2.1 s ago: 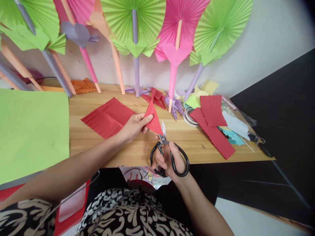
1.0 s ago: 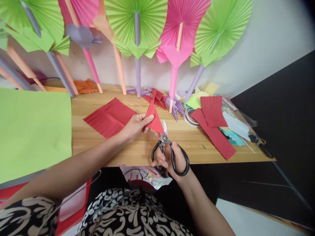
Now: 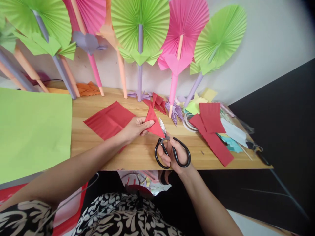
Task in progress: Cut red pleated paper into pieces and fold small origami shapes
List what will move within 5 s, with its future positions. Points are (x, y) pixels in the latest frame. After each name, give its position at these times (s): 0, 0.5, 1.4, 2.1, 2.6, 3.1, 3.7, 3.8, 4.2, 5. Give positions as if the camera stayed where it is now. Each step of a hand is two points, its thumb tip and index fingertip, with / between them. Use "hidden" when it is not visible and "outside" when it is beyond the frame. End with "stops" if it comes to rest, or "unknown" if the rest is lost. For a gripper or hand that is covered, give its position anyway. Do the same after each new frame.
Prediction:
red paper triangle: (154, 124) (156, 126) (154, 128) (156, 131) (156, 131) (156, 133) (158, 136) (158, 136) (158, 136) (159, 141)
left hand: (157, 121)/(146, 130) (158, 123)/(148, 131) (157, 119)/(148, 129) (159, 125)/(148, 136) (159, 127)/(149, 136) (155, 121)/(146, 130) (158, 126)/(146, 134) (159, 126)/(146, 134) (158, 125)/(145, 134) (160, 130)/(147, 137)
right hand: (169, 136)/(158, 143) (171, 137)/(164, 152) (167, 139)/(156, 138) (169, 140)/(154, 136) (169, 140)/(156, 133) (171, 141)/(156, 133) (170, 140)/(156, 135) (169, 140)/(155, 136) (168, 140)/(155, 135) (168, 144)/(155, 136)

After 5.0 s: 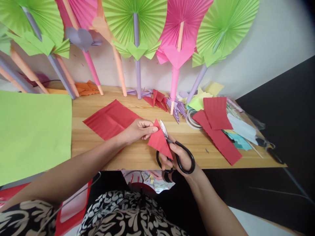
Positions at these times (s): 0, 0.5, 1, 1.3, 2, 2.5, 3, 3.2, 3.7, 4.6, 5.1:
black-handled scissors: (172, 146) (173, 145) (172, 145) (172, 146) (171, 145) (171, 146) (172, 149) (184, 150) (191, 146) (199, 141) (199, 141)
red paper triangle: (159, 140) (160, 140) (160, 139) (160, 139) (160, 142) (160, 143) (158, 139) (156, 133) (155, 129) (159, 128) (157, 126)
left hand: (160, 128)/(147, 136) (160, 128)/(147, 136) (160, 128)/(147, 137) (160, 128)/(147, 137) (164, 134)/(149, 140) (164, 134)/(149, 140) (159, 128)/(146, 135) (156, 122)/(143, 129) (156, 120)/(142, 128) (148, 115)/(143, 122) (159, 129)/(155, 131)
right hand: (169, 143)/(155, 134) (169, 138)/(157, 131) (168, 139)/(157, 132) (168, 140)/(155, 134) (167, 139)/(155, 133) (166, 140)/(155, 133) (175, 142)/(154, 135) (176, 147)/(170, 129) (177, 130)/(175, 119) (169, 131)/(168, 133) (162, 132)/(162, 133)

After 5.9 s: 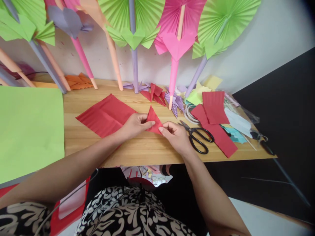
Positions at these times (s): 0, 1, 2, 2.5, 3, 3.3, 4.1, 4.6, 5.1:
red paper triangle: (155, 122) (156, 118) (158, 147) (149, 145) (148, 156) stops
left hand: (157, 123)/(154, 126) (155, 116)/(150, 120) (158, 130)/(162, 128) (152, 171)/(152, 154) (142, 166)/(145, 162) (141, 167)/(143, 166) (144, 162)/(140, 164) (141, 161)/(138, 165) (134, 159)/(130, 165)
right hand: (159, 128)/(162, 134) (164, 122)/(161, 125) (164, 158)/(159, 149) (153, 166)/(152, 150) (153, 165)/(150, 161) (154, 163)/(151, 164) (152, 160)/(155, 164) (158, 158)/(161, 163) (160, 158)/(162, 160)

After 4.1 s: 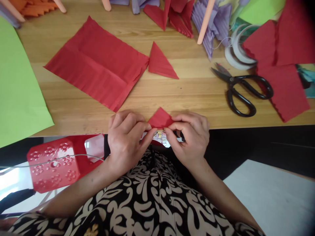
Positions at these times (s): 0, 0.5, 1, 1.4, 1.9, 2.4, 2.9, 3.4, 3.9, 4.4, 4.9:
red paper triangle: (160, 119) (161, 119) (160, 120) (161, 121) (164, 119) (161, 120) (164, 141) (161, 122) stops
left hand: (154, 127)/(149, 130) (150, 126)/(147, 131) (140, 124)/(135, 131) (162, 157)/(171, 151) (162, 147)/(171, 141) (153, 139)/(161, 135) (159, 144)/(156, 146) (160, 113)/(153, 115) (153, 112)/(157, 114) (146, 119)/(149, 118) (141, 119)/(146, 118)
right hand: (165, 126)/(170, 130) (174, 123)/(178, 129) (177, 123)/(180, 125) (176, 123)/(179, 121) (195, 130)/(190, 127) (171, 130)/(167, 128) (173, 142)/(172, 145) (168, 112)/(167, 113) (168, 113)/(164, 113) (182, 120)/(172, 116) (178, 112)/(171, 109)

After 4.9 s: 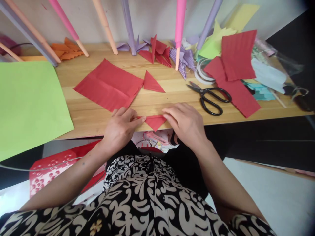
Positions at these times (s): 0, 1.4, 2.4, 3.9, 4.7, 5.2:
left hand: (141, 120)/(144, 121) (155, 115)/(153, 119) (151, 122)/(149, 126) (161, 141)/(168, 130) (140, 137)/(149, 129) (147, 132)/(151, 126)
right hand: (167, 114)/(162, 112) (159, 116)/(157, 117) (162, 122)/(163, 125) (173, 119)/(173, 118) (163, 130)/(159, 121) (163, 128)/(159, 126)

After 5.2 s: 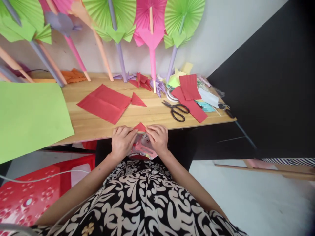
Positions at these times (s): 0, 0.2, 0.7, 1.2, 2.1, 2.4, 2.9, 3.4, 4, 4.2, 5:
red paper triangle: (140, 127) (140, 128) (141, 129) (140, 128) (138, 124) (138, 124) (139, 124) (138, 124) (140, 121) (140, 112) (138, 119)
left hand: (135, 134)/(138, 130) (137, 134)/(139, 130) (138, 132)/(138, 133) (133, 124)/(133, 128) (135, 119)/(134, 122) (134, 120)/(136, 122) (131, 122)/(132, 126) (129, 123)/(130, 126) (139, 117)/(138, 121) (137, 110)/(136, 116) (136, 120)/(133, 124)
right hand: (147, 132)/(143, 130) (147, 132)/(144, 131) (148, 132)/(146, 132) (146, 123)/(145, 126) (140, 120)/(141, 122) (143, 120)/(141, 123) (158, 122)/(152, 121) (140, 120)/(141, 122) (142, 118)/(143, 120) (144, 114)/(143, 116) (140, 120)/(142, 124)

